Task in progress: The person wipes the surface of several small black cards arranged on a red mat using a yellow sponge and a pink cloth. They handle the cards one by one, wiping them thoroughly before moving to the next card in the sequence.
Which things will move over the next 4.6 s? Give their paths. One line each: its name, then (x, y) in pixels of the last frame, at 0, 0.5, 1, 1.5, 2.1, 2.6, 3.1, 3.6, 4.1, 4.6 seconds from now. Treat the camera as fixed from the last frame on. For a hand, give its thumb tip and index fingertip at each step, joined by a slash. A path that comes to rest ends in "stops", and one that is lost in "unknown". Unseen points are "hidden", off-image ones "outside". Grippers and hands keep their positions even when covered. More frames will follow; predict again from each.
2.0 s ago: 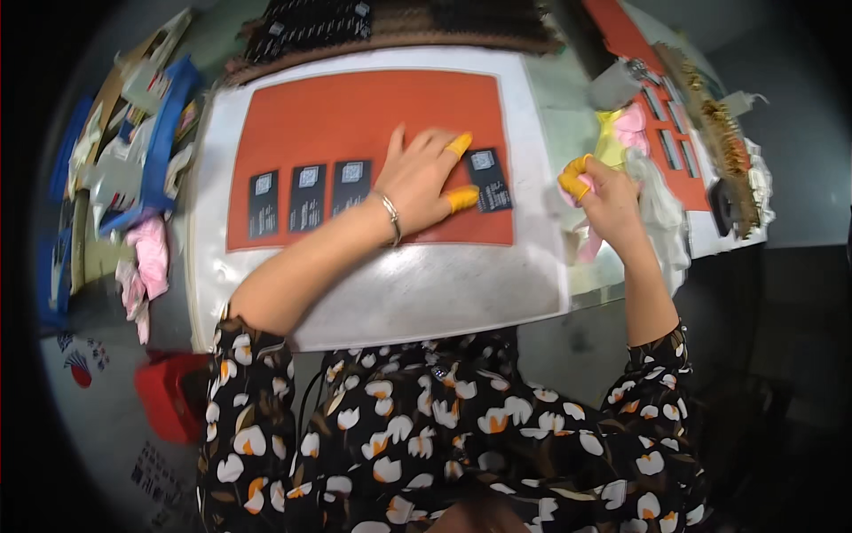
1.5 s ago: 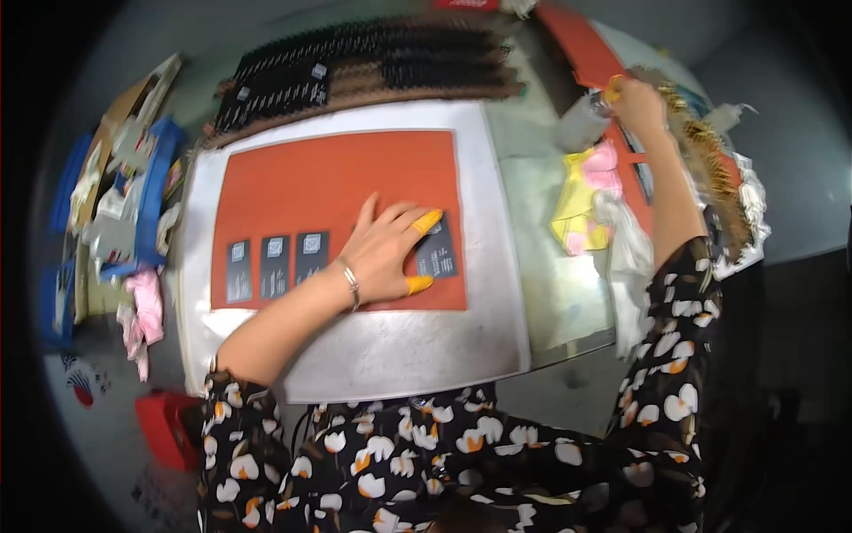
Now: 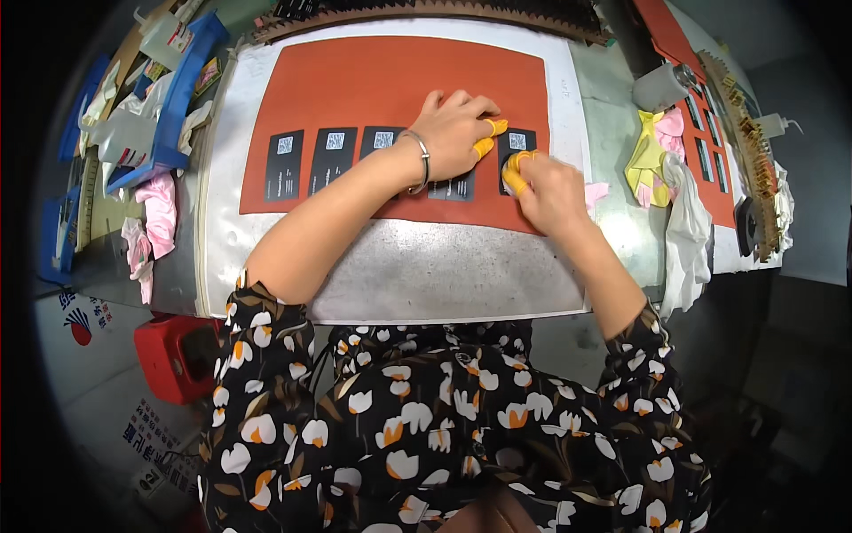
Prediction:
pink wiping cloth with pad: (559, 189) (568, 178) (583, 190) (583, 194) (550, 204) (561, 191) (535, 203) (475, 193) (445, 181) (392, 151)
left hand: (483, 141)/(498, 129) (479, 143)/(497, 129) (476, 139)/(498, 126) (474, 139)/(495, 128) (405, 161)/(428, 132) (425, 258)/(432, 212) (388, 272)/(383, 220) (368, 270)/(362, 221) (339, 260)/(328, 211) (291, 247)/(280, 211)
right hand: (519, 178)/(522, 177) (528, 163)/(530, 161) (534, 170)/(539, 168) (531, 172)/(536, 169) (549, 199)/(552, 194) (473, 171)/(479, 165) (448, 207)/(456, 202) (390, 194)/(396, 190) (359, 188)/(363, 180) (307, 158)/(311, 152)

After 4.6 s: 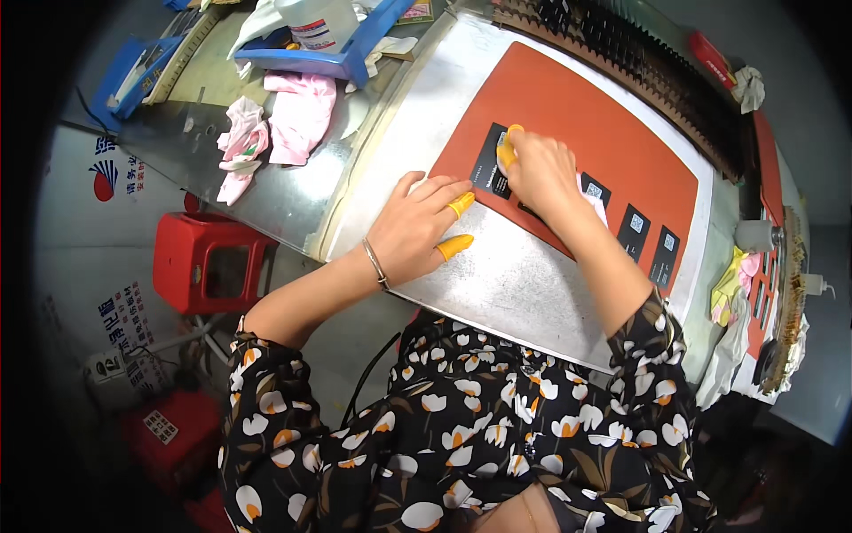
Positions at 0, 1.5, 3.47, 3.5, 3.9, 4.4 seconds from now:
pink wiping cloth with pad: (590, 204) (654, 352) (646, 319) (646, 318) (617, 320) (553, 296)
black card with QR code: (664, 256) (652, 272) (446, 239) stops
black card with QR code: (494, 160) (494, 160) (496, 170) (497, 170) (529, 183) (561, 231)
left hand: (461, 238)/(469, 198) (652, 241)/(646, 232) (477, 200)/(509, 120) (480, 202)/(510, 123) (540, 205)/(527, 151) (554, 223)/(555, 190)
right hand: (507, 162)/(512, 158) (673, 314)/(665, 311) (674, 276)/(662, 262) (674, 274)/(663, 261) (628, 274)/(625, 272) (555, 301)/(565, 298)

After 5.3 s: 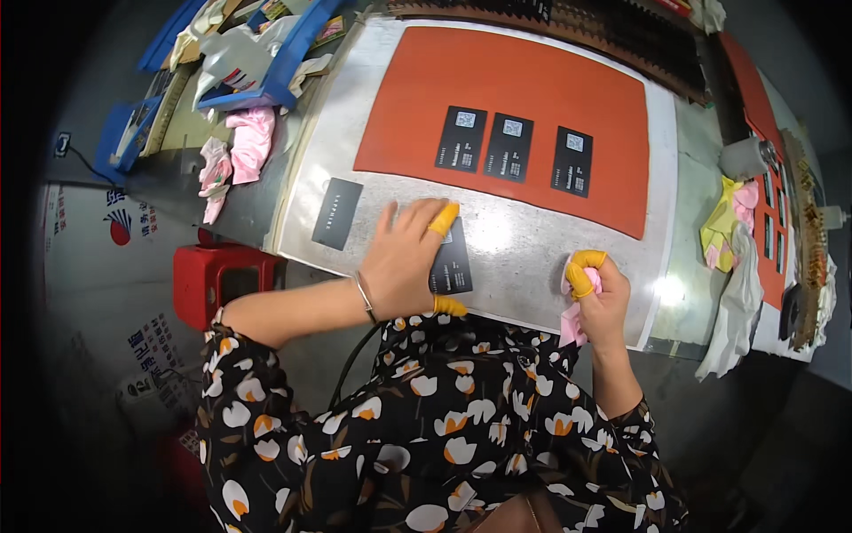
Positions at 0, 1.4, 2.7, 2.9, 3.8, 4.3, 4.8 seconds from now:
pink wiping cloth with pad: (576, 304) (576, 301) (592, 336) (600, 331) (616, 323) (639, 288) (630, 347)
black card with QR code: (450, 257) (423, 246) stops
black card with QR code: (461, 139) (462, 142) (485, 251) (518, 268) (522, 256) stops
black card with QR code: (509, 147) (509, 147) (509, 147) (509, 147) (508, 161) (615, 213) (558, 272)
left hand: (453, 291)/(457, 213) (454, 170)/(471, 100) (516, 219)/(517, 189) (554, 243)/(543, 207) (504, 120)/(497, 128) (607, 175)/(608, 187) (598, 223)/(596, 227)
right hand: (571, 268)/(571, 268) (575, 269)/(576, 267) (598, 300)/(595, 299) (617, 290)/(616, 290) (629, 275)/(630, 274) (647, 249)/(654, 249) (651, 309)/(654, 305)

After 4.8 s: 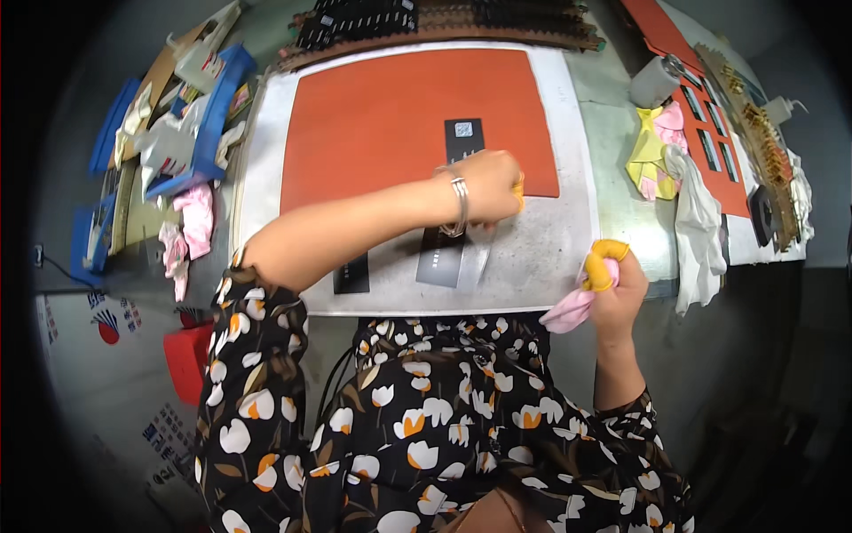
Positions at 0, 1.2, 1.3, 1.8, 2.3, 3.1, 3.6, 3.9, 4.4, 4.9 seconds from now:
pink wiping cloth with pad: (575, 302) (611, 302) (605, 298) (597, 292) (499, 261) (530, 300) (537, 297) (592, 258) (620, 232) (616, 235)
black card with QR code: (477, 253) (563, 255) (550, 255) (543, 249) stops
black card with QR code: (465, 144) (465, 144) (465, 144) (464, 147) (472, 191) (249, 270) (259, 268) (254, 270) hidden hidden
left hand: (502, 195)/(505, 200) (539, 256)/(551, 243) (519, 263)/(534, 242) (460, 174)/(453, 118) (448, 158)/(449, 165) (265, 226)/(253, 233) (279, 299)/(266, 230) (272, 252)/(255, 202) (396, 49)/(407, 8) (374, 45)/(390, 15)
right hand: (584, 258)/(587, 253) (643, 254)/(641, 249) (636, 250)/(633, 246) (621, 239)/(620, 235) (509, 215)/(513, 209) (532, 245)/(534, 242) (534, 251)/(536, 247) (601, 183)/(598, 183) (618, 184)/(615, 183) (623, 182)/(620, 178)

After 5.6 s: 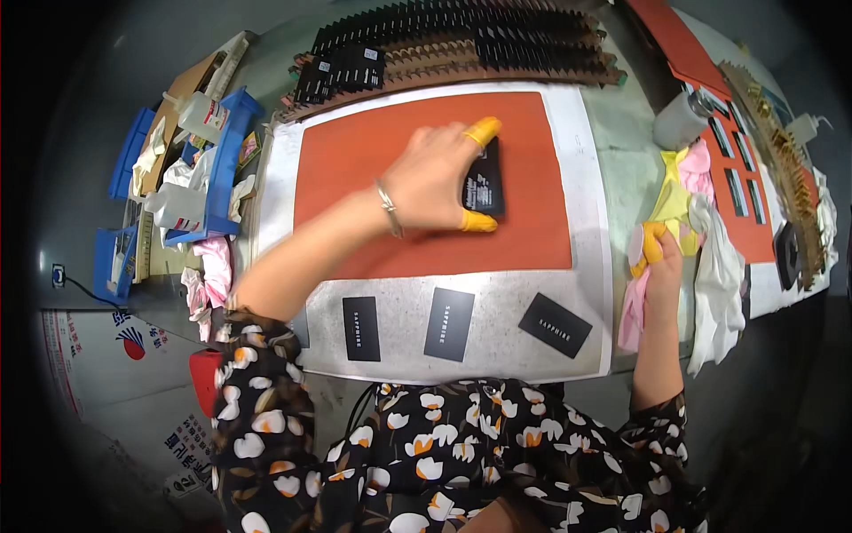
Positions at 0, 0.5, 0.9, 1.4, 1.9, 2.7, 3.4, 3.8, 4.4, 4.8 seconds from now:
black card with QR code: (485, 177) (512, 212) stops
black card with QR code: hidden hidden hidden (452, 216) (455, 224) (455, 201) (396, 230) (396, 230) (387, 233) (380, 235)
black card with QR code: hidden hidden (430, 218) (324, 239) stops
black card with QR code: hidden hidden hidden hidden hidden hidden (366, 68) (377, 68) (419, 228) (414, 232)
left hand: (482, 216)/(491, 120) (462, 254)/(473, 166) (436, 264)/(443, 166) (448, 251)/(452, 167) (452, 256)/(450, 172) (442, 168)/(448, 150) (351, 147)/(336, 113) (370, 91)/(376, 42) (418, 261)/(430, 182) (391, 265)/(383, 184)

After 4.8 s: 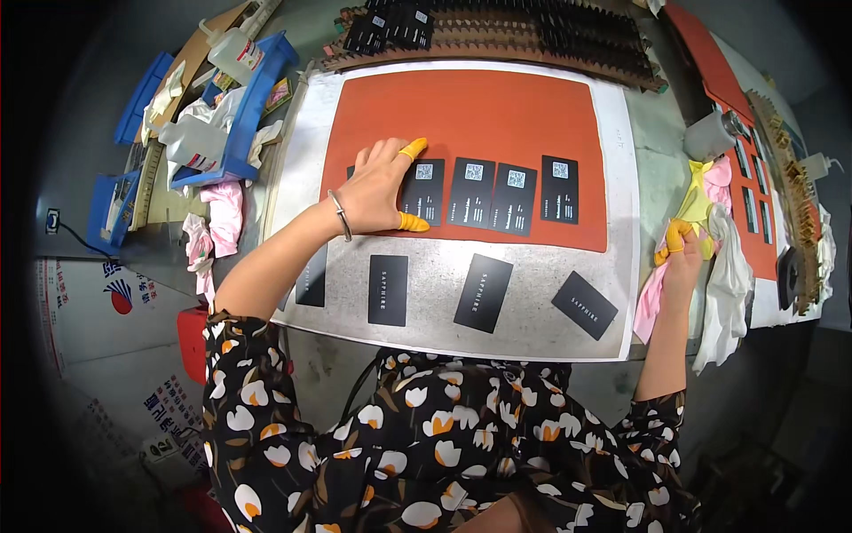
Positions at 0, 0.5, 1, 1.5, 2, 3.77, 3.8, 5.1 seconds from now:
black card with QR code: hidden hidden (422, 38) (396, 39) (539, 111) hidden hidden (542, 109)
left hand: (422, 228)/(426, 144) (507, 189)/(505, 137) (401, 61)/(415, 16) (385, 57)/(406, 5) (545, 141)/(532, 70) (628, 6)/outside outside (321, 136)/(320, 137)
right hand: (671, 228)/(669, 222) (668, 230)/(666, 228) (668, 233)/(667, 231) (655, 235)/(655, 231) (660, 229)/(660, 226) (645, 256)/(646, 247) (648, 253)/(648, 245) (668, 235)/(665, 230)

